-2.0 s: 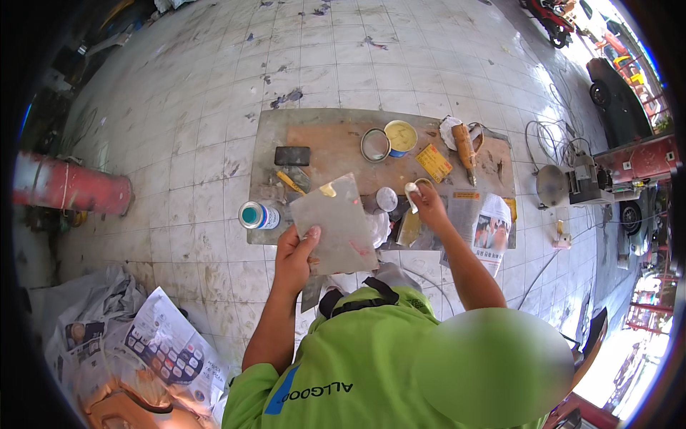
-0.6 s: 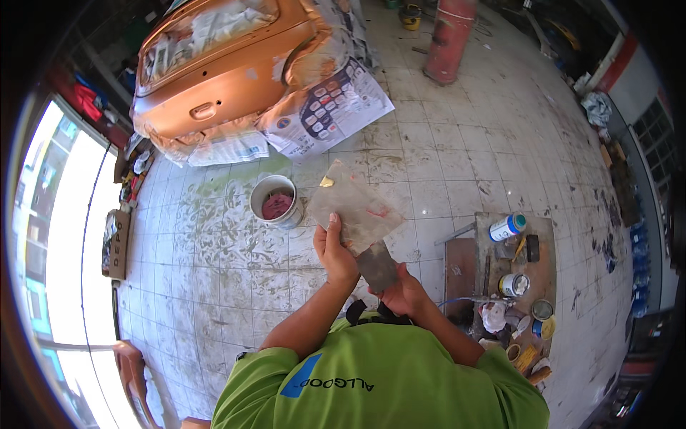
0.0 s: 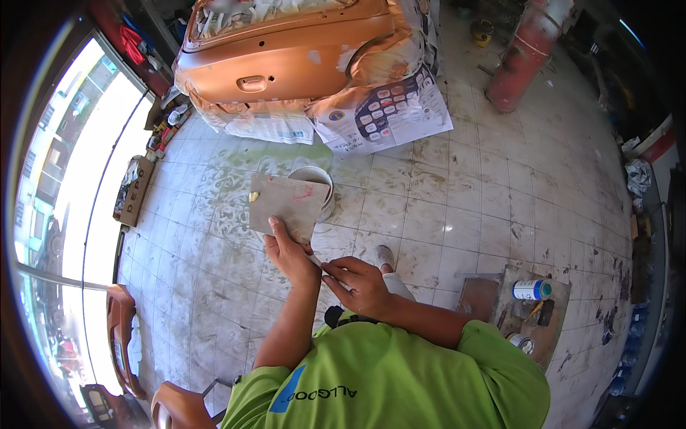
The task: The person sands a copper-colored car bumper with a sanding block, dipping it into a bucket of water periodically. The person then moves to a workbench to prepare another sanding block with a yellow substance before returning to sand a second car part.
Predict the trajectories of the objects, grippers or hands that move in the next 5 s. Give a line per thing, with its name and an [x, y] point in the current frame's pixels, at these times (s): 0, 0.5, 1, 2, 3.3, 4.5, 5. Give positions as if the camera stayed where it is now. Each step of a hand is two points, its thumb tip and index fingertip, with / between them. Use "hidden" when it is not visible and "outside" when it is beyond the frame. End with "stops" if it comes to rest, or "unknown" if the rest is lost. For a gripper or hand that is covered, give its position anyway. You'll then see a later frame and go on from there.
square metal plate with yellow putty: [287, 206] [295, 155] [329, 140] [358, 166] [298, 140] [280, 142] [285, 163]
metal putty scraper with dark grip: [330, 272] [392, 142] [393, 168] [331, 167] [348, 156] [318, 171] [392, 147]
left hand: [268, 219]/[283, 221] [286, 163]/[288, 161] [315, 141]/[312, 135] [345, 167]/[341, 158] [296, 142]/[287, 136] [278, 149]/[293, 146] [284, 170]/[293, 172]
right hand: [326, 279]/[323, 268] [402, 136]/[401, 128] [373, 157]/[354, 167] [347, 172]/[327, 186] [347, 178]/[331, 166] [323, 180]/[316, 164] [396, 125]/[399, 124]

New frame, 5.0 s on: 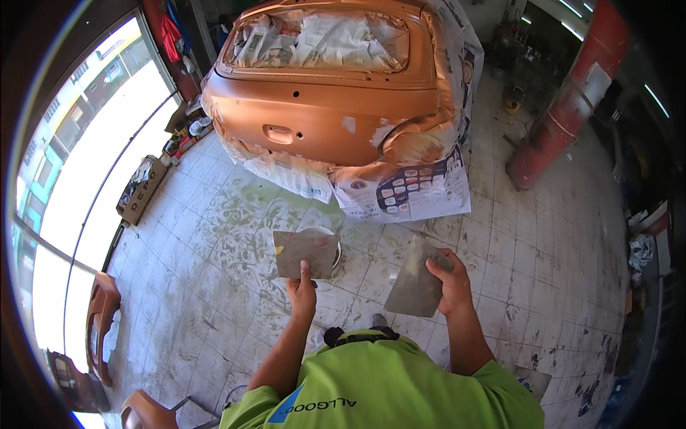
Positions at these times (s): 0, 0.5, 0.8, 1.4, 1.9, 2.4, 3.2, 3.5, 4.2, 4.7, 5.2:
square metal plate with yellow putty: [304, 254] [328, 257] [342, 270] [305, 259] [300, 261] [281, 251] [322, 290] [322, 291] [314, 276] [310, 262] [285, 255]
metal putty scraper with dark grip: [418, 279] [402, 273] [376, 299] [374, 301] [333, 295] [374, 259] [354, 261] [365, 276] [378, 243] [350, 248] [350, 262]
left hand: [303, 262]/[311, 264] [323, 265]/[331, 267] [338, 279]/[341, 287] [300, 265]/[305, 266] [294, 266]/[307, 266] [268, 258]/[273, 251] [314, 280]/[309, 270] [312, 283]/[305, 269] [304, 271]/[302, 256] [306, 261]/[292, 249] [276, 259]/[270, 249]
right hand: [428, 258]/[430, 253] [399, 258]/[394, 253] [369, 270]/[367, 265] [374, 277]/[376, 276] [335, 307]/[330, 289] [387, 250]/[389, 241] [357, 286]/[330, 275] [366, 295]/[341, 287] [386, 267]/[357, 258] [358, 275]/[327, 260] [357, 286]/[326, 278]

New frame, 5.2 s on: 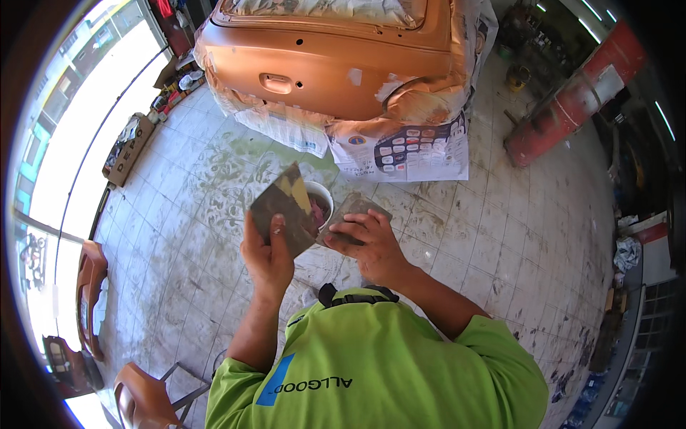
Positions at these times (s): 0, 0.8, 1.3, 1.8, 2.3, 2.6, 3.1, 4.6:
square metal plate with yellow putty: [285, 210] [293, 216] [312, 227] [317, 215] [289, 205] [313, 231] [289, 226] [310, 228]
metal putty scraper with dark grip: [355, 220] [358, 238] [381, 214] [354, 228] [348, 246] [365, 216] [358, 249] [354, 227]
left hand: [274, 214]/[268, 203] [286, 222]/[273, 210] [304, 228]/[292, 214] [312, 224]/[296, 206] [283, 208]/[261, 193] [297, 222]/[296, 205] [278, 228]/[270, 217] [303, 233]/[287, 218]
right hand: [361, 247]/[328, 237] [367, 262]/[334, 253] [392, 241]/[362, 220] [367, 257]/[336, 244] [362, 271]/[329, 260] [376, 243]/[347, 230] [359, 278]/[329, 265] [354, 260]/[327, 244]

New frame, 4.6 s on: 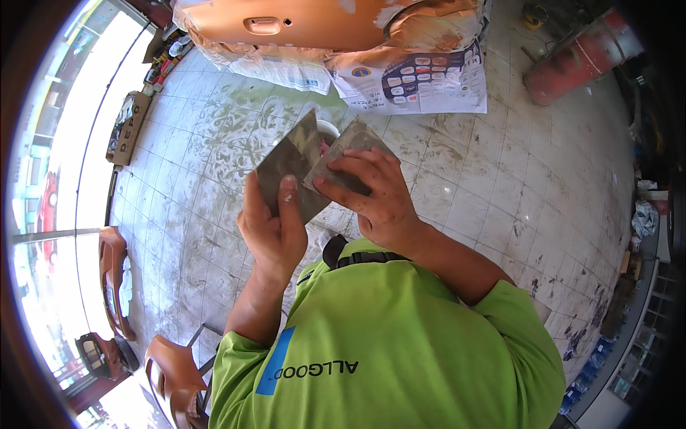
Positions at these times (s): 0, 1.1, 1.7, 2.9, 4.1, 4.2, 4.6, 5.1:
square metal plate with yellow putty: [294, 169] [348, 130] [301, 154] [351, 155] [304, 162] [295, 166] [311, 188] [256, 165]
metal putty scraper with dark grip: [350, 164] [408, 164] [377, 189] [396, 195] [369, 200] [378, 193] [386, 156] [324, 186]
left hand: [285, 176]/[264, 162] [342, 133]/[330, 118] [289, 152]/[276, 140] [341, 150]/[333, 146] [291, 164]/[276, 145] [284, 168]/[267, 151] [297, 188]/[280, 166] [242, 174]/[231, 159]
right hand: [354, 203]/[317, 187] [408, 200]/[393, 184] [378, 210]/[353, 205] [396, 224]/[376, 213] [368, 233]/[351, 221] [380, 232]/[369, 221] [382, 186]/[362, 173] [340, 224]/[309, 224]

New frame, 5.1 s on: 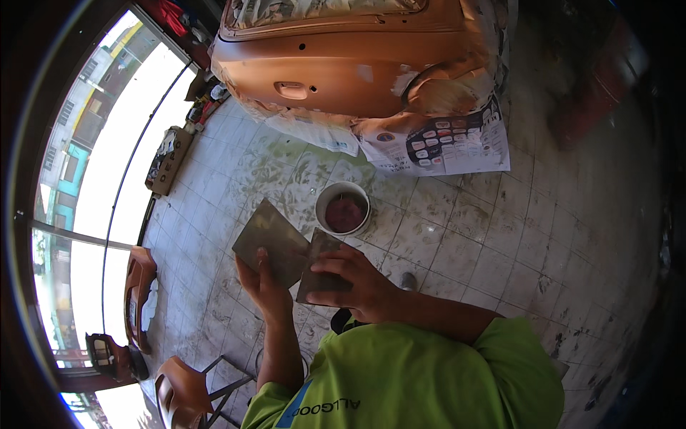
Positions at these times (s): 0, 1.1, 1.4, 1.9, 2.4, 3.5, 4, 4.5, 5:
square metal plate with yellow putty: [272, 243] [243, 240] [276, 264] [225, 253] [233, 256] [189, 190] [201, 149] [245, 166] [269, 162]
metal putty scraper with dark grip: [327, 268] [299, 263] [340, 235] [278, 272] [278, 266] [211, 169] [227, 172] [274, 162] [286, 163]
left hand: [260, 250]/[252, 236] [232, 245]/[227, 232] [263, 262]/[261, 248] [216, 260]/[211, 248] [228, 264]/[222, 255] [177, 187]/[178, 184] [193, 148]/[195, 145] [238, 161]/[240, 158] [264, 161]/[261, 156]
right hand: [340, 299]/[309, 301] [317, 296]/[279, 297] [357, 246]/[323, 239] [307, 302]/[259, 302] [288, 286]/[262, 285] [210, 186]/[195, 178] [223, 182]/[210, 176] [266, 170]/[260, 164] [281, 173]/[273, 165]

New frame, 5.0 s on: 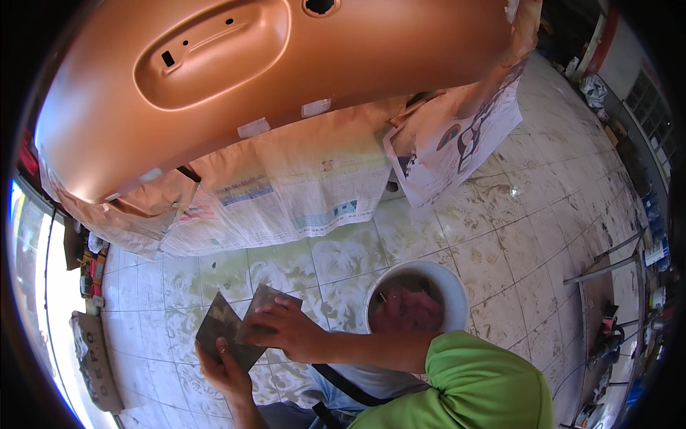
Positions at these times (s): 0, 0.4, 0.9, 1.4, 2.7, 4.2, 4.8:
square metal plate with yellow putty: [229, 335] [232, 333] [298, 320] [337, 292] [359, 254] [360, 243] [349, 240]
metal putty scraper with dark grip: [267, 315] [284, 345] [346, 312] [402, 262] [396, 258] [403, 255] [385, 278]
left hand: [218, 340]/[201, 332] [221, 338]/[213, 322] [292, 327]/[284, 320] [323, 290]/[314, 270] [364, 254]/[355, 238] [342, 232]/[338, 216] [345, 245]/[335, 226]
right hand: [275, 342]/[245, 340] [298, 370]/[272, 378] [353, 338]/[321, 339] [405, 288]/[382, 277] [407, 285]/[378, 267] [409, 277]/[391, 259] [401, 303]/[374, 291]

